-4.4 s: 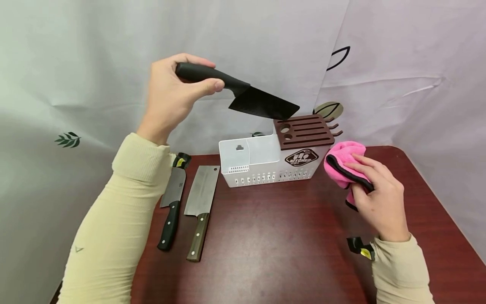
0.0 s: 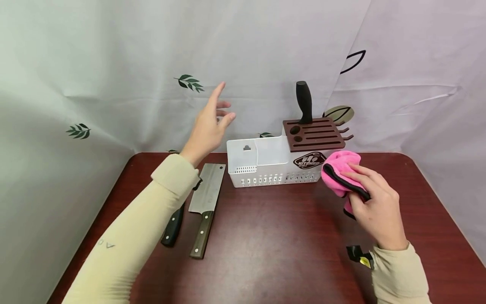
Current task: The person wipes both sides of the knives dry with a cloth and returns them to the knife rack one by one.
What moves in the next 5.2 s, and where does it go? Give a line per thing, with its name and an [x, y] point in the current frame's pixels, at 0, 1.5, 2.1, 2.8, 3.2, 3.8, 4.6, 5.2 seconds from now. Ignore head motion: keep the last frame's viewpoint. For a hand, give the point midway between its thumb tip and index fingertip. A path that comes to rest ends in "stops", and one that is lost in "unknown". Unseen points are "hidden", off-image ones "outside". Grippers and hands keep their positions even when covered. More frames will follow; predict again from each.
steel knife with black riveted handle: [176, 220] [176, 220] [180, 199] [181, 199] [181, 200] [179, 199] [181, 188] [196, 178]
left hand: [226, 95] [165, 201] [170, 220] [170, 221] [166, 225] [170, 230] [165, 218] [177, 212]
right hand: [350, 182] [347, 183] [344, 183] [344, 184] [344, 183] [345, 184] [343, 183] [341, 185]

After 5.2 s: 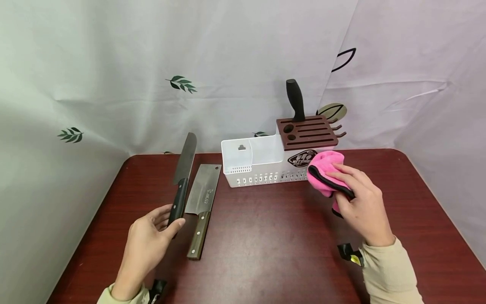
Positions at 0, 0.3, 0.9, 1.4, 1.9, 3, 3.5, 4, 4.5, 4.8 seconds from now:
steel knife with black riveted handle: [182, 180] [195, 177] [224, 185] [242, 192] [251, 197] [261, 201] [260, 201] [262, 203] [266, 204] [267, 204]
pink cloth with black trim: [327, 174] [324, 175] [317, 177] [320, 173] [302, 181] [286, 199] [280, 205] stops
left hand: [172, 214] [183, 213] [209, 222] [224, 230] [230, 233] [234, 233] [237, 229] [237, 225] [242, 226] [243, 226]
right hand: [334, 182] [331, 183] [325, 184] [326, 182] [309, 197] [294, 215] [286, 220] [284, 222] [278, 216] [279, 212]

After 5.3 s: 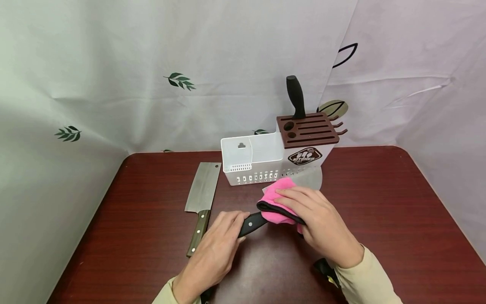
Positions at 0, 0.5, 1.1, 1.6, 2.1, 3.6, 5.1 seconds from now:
pink cloth with black trim: [280, 202] [284, 199] [293, 191] [309, 183] [317, 179] [282, 201] [308, 183]
right hand: [289, 210] [293, 205] [302, 196] [318, 187] [326, 183] [289, 213] [317, 187]

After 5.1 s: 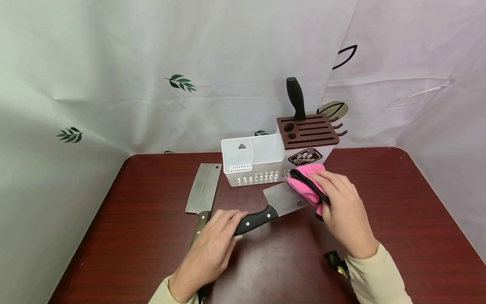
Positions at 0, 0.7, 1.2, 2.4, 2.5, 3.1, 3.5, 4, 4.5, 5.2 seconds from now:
steel knife with black riveted handle: [274, 207] [270, 204] [265, 200] [264, 202] [265, 202] [263, 201] [264, 204] stops
pink cloth with black trim: [308, 184] [327, 177] [334, 173] [305, 179] [299, 182] [272, 204] [275, 206] [282, 196] [299, 184] [308, 181]
left hand: [241, 226] [237, 222] [231, 219] [235, 222] [235, 222] [234, 221] [236, 224] stops
right hand: [317, 188] [338, 179] [343, 175] [311, 186] [304, 194] [281, 218] [275, 217] [284, 209] [300, 191] [306, 188]

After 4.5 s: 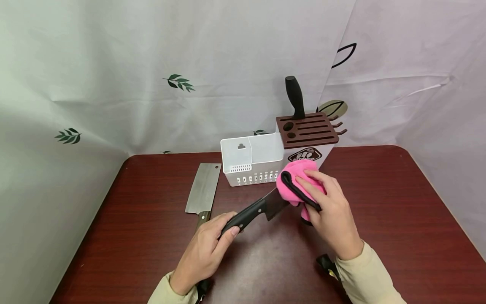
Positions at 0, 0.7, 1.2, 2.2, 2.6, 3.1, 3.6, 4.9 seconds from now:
pink cloth with black trim: [298, 183] [307, 181] [295, 189] [281, 201] [284, 196] [292, 189] [305, 182] [314, 178]
right hand: [299, 190] [306, 188] [295, 198] [283, 212] [287, 207] [293, 197] [306, 186] [314, 185]

